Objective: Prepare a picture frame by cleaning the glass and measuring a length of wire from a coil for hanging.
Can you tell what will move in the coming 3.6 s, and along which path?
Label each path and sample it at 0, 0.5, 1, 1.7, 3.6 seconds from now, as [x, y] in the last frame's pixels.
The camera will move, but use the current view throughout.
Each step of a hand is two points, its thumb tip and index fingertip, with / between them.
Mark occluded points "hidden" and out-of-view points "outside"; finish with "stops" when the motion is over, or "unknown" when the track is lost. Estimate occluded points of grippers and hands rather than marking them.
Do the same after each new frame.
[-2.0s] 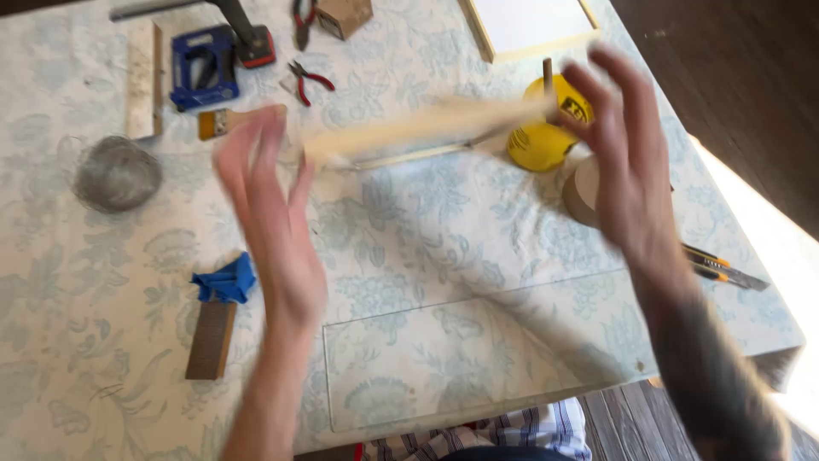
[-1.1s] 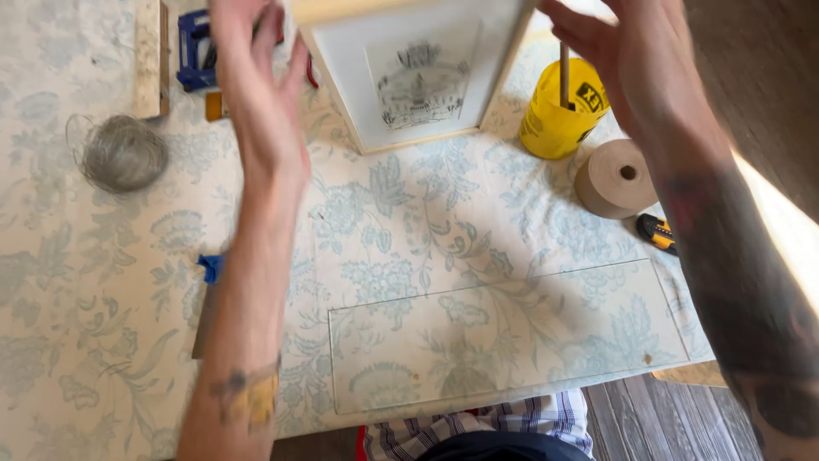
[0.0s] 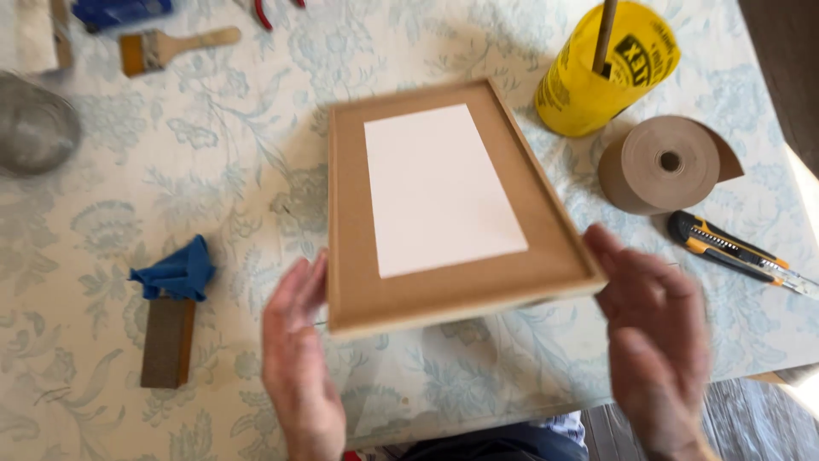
wooden picture frame with ink drawing: [448, 195] [391, 42] [401, 35] outside outside
left hand: [308, 328]/[302, 263] outside [237, 10]/outside outside outside

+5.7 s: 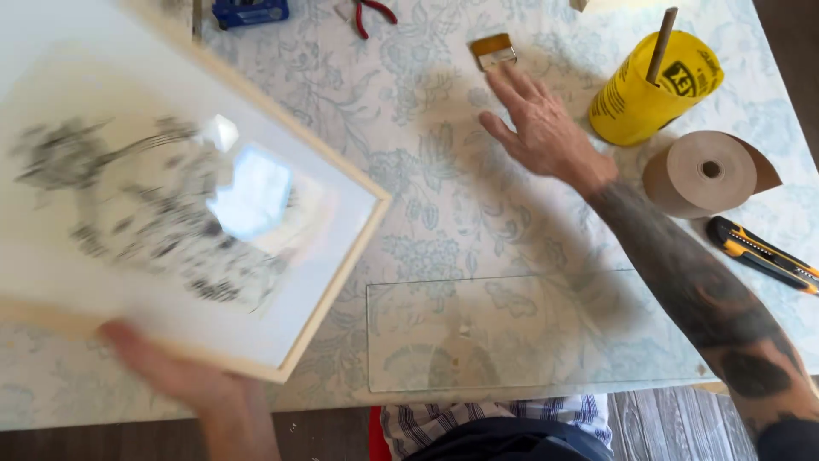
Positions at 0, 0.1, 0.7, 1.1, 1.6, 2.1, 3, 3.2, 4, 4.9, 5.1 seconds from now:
wooden picture frame with ink drawing: [160, 199] [226, 166] [430, 141] [424, 172] [466, 144] [509, 107] [483, 163] stops
flat wooden-handled paintbrush: [495, 54] [556, 63] [556, 63] [556, 63] [556, 63] [556, 63] [556, 63] [556, 63] [556, 63] hidden hidden
brown sanding block: [243, 286] [243, 286] [243, 286] [243, 286] [243, 286] [243, 286] [243, 286] [243, 286] [282, 167] [267, 187] [267, 187]
crumpled blue cloth: [259, 225] [259, 225] [259, 225] [259, 225] [259, 225] [259, 225] [259, 225] [259, 225] [303, 141] stops
rectangular clear glass strip: [531, 330] [531, 330] [531, 330] [531, 330] [531, 330] [531, 330] [531, 330] [531, 330] [553, 319] [365, 336] [293, 344]
left hand: [115, 328]/[143, 243] [188, 272]/[209, 215] [354, 194]/[381, 202] [339, 250]/[374, 234] [395, 164]/[364, 125] [307, 133]/[393, 67] [435, 175]/[410, 152] [418, 230]/[380, 188] [310, 184]/[269, 137] [302, 419]/[247, 417] [232, 416]/[159, 417]
right hand: [481, 117]/[484, 70] [486, 104]/[464, 66] [530, 144]/[517, 129] [536, 90]/[515, 78] [617, 110]/[605, 77] [761, 139]/[732, 41] [575, 168]/[566, 143] [644, 238]/[645, 188] [737, 320]/[736, 289] [497, 389]/[503, 321] [411, 406]/[408, 333]

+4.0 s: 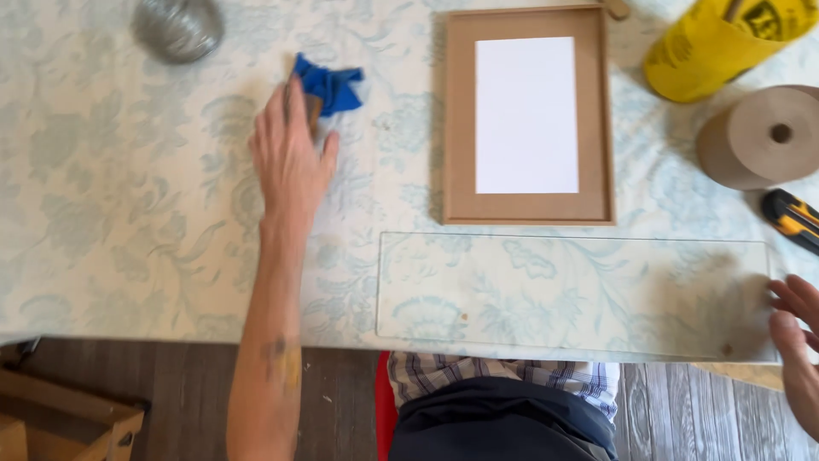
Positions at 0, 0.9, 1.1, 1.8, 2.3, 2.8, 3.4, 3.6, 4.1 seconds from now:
brown sanding block: [307, 113] [292, 134] stops
rectangular clear glass strip: [573, 296] [366, 296] [295, 297] [152, 293] [195, 298] [161, 291] [177, 284] stops
left hand: [335, 133]/[294, 78] [313, 362]/[262, 354] [247, 351]/[182, 345] [90, 294]/[43, 289] outside/[6, 275] outside [17, 217]/[17, 216] [7, 213]/[24, 210] [19, 212]/[13, 217]
right hand: [779, 315]/[784, 282] [506, 356]/[521, 290] [418, 362]/[421, 292] [244, 373]/[236, 318] [293, 361]/[282, 317] [261, 372]/[249, 322] [304, 366]/[291, 340] [317, 362]/[300, 341] [342, 367]/[321, 356]

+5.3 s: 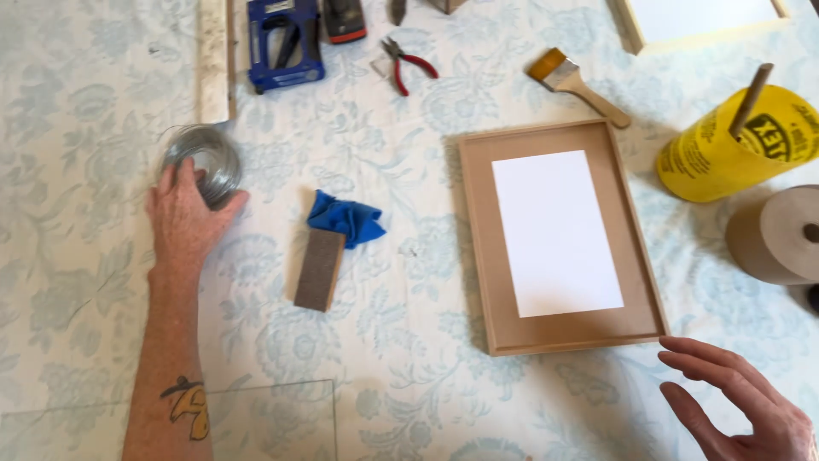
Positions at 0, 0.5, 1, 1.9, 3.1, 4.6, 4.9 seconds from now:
wooden picture frame with ink drawing: [558, 233] [558, 233] [572, 259] [624, 345] stops
coil of silver wire: [201, 166] [221, 175] [220, 172] [582, 431] outside [515, 412] [566, 422]
left hand: [242, 197]/[201, 171] [248, 208]/[226, 174] [251, 208]/[240, 192] outside/[565, 420] outside [559, 454]/outside outside/[605, 444]
right hand: [663, 386]/[662, 355] [554, 201]/[546, 171] [496, 177]/[498, 164] [585, 376]/[571, 354] [626, 439]/[599, 445] [668, 437]/[717, 420] [609, 441]/[574, 342]

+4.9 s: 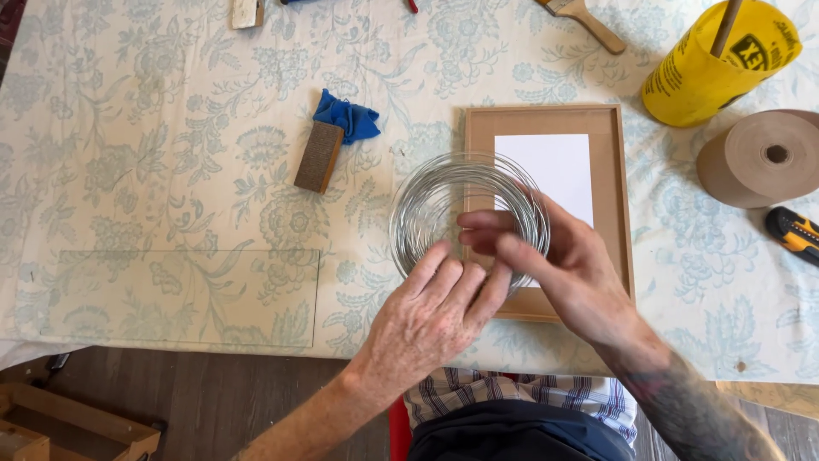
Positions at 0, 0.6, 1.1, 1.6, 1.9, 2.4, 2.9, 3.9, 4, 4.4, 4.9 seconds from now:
coil of silver wire: [470, 225] [469, 226] [454, 229] [450, 219] [452, 220] [471, 237] [462, 232] [463, 245] [462, 245] [455, 232] [465, 281]
left hand: [483, 280]/[503, 256] [449, 264]/[431, 212] [421, 236]/[427, 217] [419, 237]/[414, 224] [423, 243]/[416, 216] [447, 259]/[441, 229] [425, 227]/[421, 268] [406, 221]/[405, 276] [414, 223]/[410, 278] [365, 254]/[356, 208] [440, 257]/[420, 274]
right hand: [502, 244]/[494, 179] [512, 210]/[493, 215] [497, 227]/[481, 196] [500, 224]/[479, 180] [507, 217]/[491, 165] [504, 219]/[476, 170] [499, 224]/[474, 170] [500, 187]/[441, 186] [462, 213]/[438, 187] [462, 158]/[472, 191] [442, 222]/[430, 230]

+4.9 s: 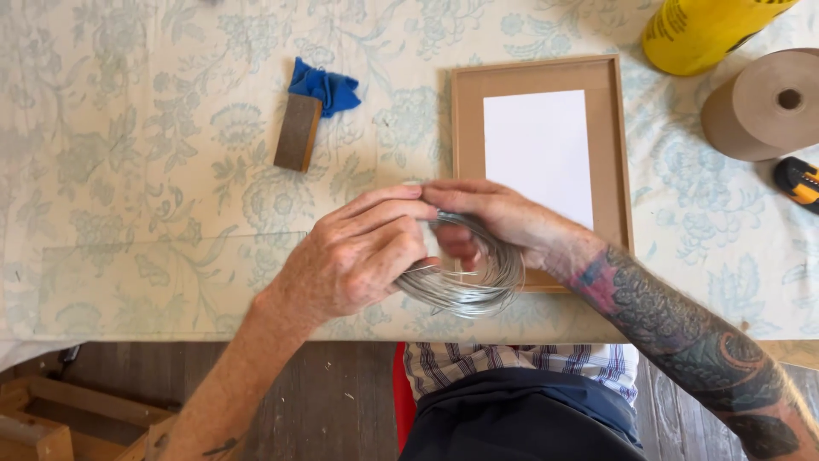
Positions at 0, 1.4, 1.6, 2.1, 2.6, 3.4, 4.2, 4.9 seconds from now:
coil of silver wire: [458, 260] [447, 243] [443, 241] [444, 239] [446, 242] [455, 239] [457, 239] [459, 220]
left hand: [427, 237]/[408, 257] [408, 239]/[404, 267] [406, 234]/[402, 261] [405, 246]/[396, 269] [408, 261]/[416, 271] [409, 229]/[399, 259] [437, 217]/[411, 239] [431, 176]/[406, 212]
right hand: [432, 197]/[420, 206] [534, 197]/[544, 184] [514, 189]/[488, 173] [527, 209]/[504, 199] [524, 212]/[499, 213] [525, 201]/[501, 201] [522, 166]/[515, 177] [528, 191]/[517, 182]

